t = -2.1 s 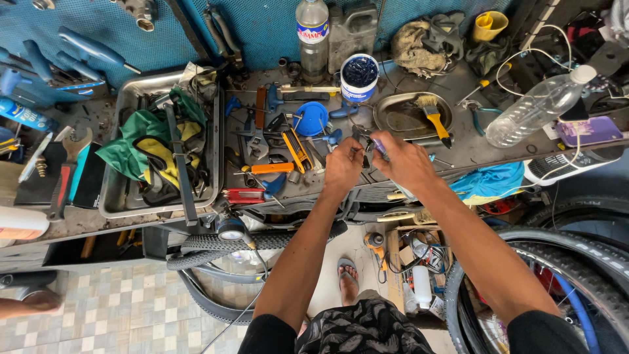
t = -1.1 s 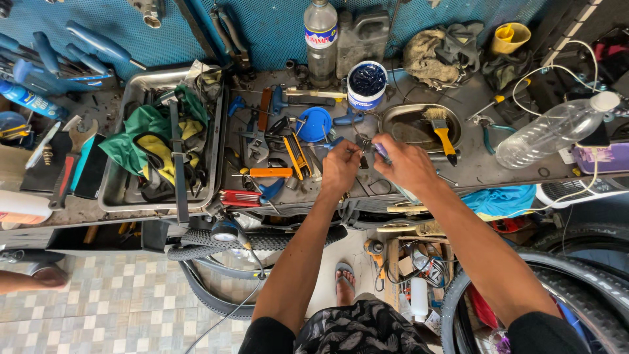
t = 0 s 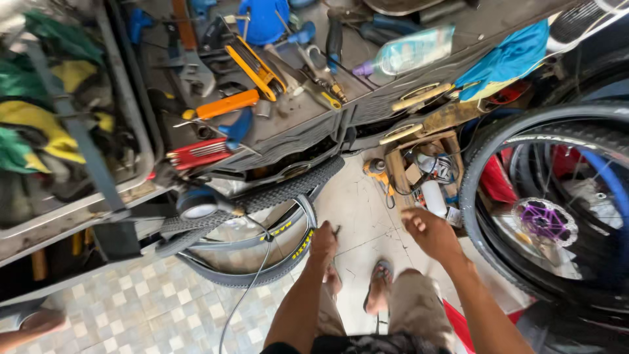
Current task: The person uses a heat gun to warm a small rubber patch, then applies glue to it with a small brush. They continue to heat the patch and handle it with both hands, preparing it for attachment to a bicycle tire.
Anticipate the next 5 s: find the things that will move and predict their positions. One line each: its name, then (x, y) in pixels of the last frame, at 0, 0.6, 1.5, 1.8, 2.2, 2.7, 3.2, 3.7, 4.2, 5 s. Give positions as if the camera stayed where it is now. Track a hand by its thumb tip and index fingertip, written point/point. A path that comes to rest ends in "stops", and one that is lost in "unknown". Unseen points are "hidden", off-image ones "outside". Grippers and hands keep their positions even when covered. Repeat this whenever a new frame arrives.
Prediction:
orange and black heat gun: (378, 173) (378, 173) (366, 191) (370, 211) (375, 216) (365, 215) (371, 215) (367, 212) stops
small black rubber patch: (337, 229) (356, 203) (352, 187) stops
left hand: (335, 233)/(330, 231) (351, 204)/(352, 204) (352, 193)/(350, 192) (353, 191)/(353, 195) (339, 196)/(336, 197) (348, 231)/(343, 226) (345, 213)/(340, 207) (343, 213)/(338, 207) (343, 213)/(338, 207) (337, 209)/(339, 206)
right hand: (408, 223)/(405, 213) (369, 216)/(381, 198) (375, 196)/(381, 187) (388, 215)/(386, 211) (386, 206)/(378, 199) (370, 197)/(366, 202) (373, 206)/(378, 209) (372, 202)/(378, 206) stops

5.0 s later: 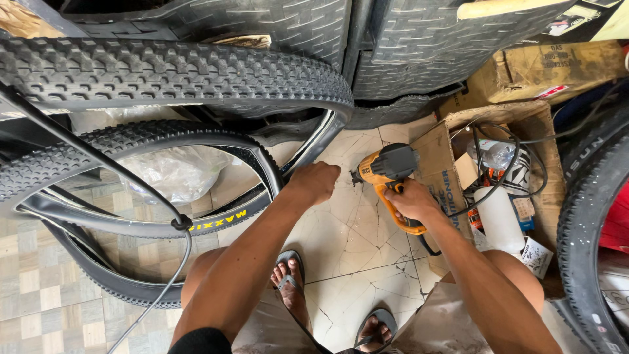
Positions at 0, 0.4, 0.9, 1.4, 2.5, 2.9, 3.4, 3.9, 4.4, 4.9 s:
left hand: (325, 184)/(330, 182) (350, 161)/(338, 169) (340, 187)/(326, 180) stops

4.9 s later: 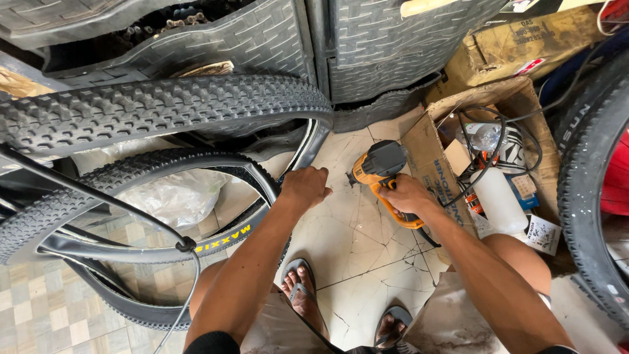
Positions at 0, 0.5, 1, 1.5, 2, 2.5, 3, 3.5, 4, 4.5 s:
left hand: (331, 192)/(320, 183) (332, 192)/(321, 184) (333, 192)/(327, 173) stops

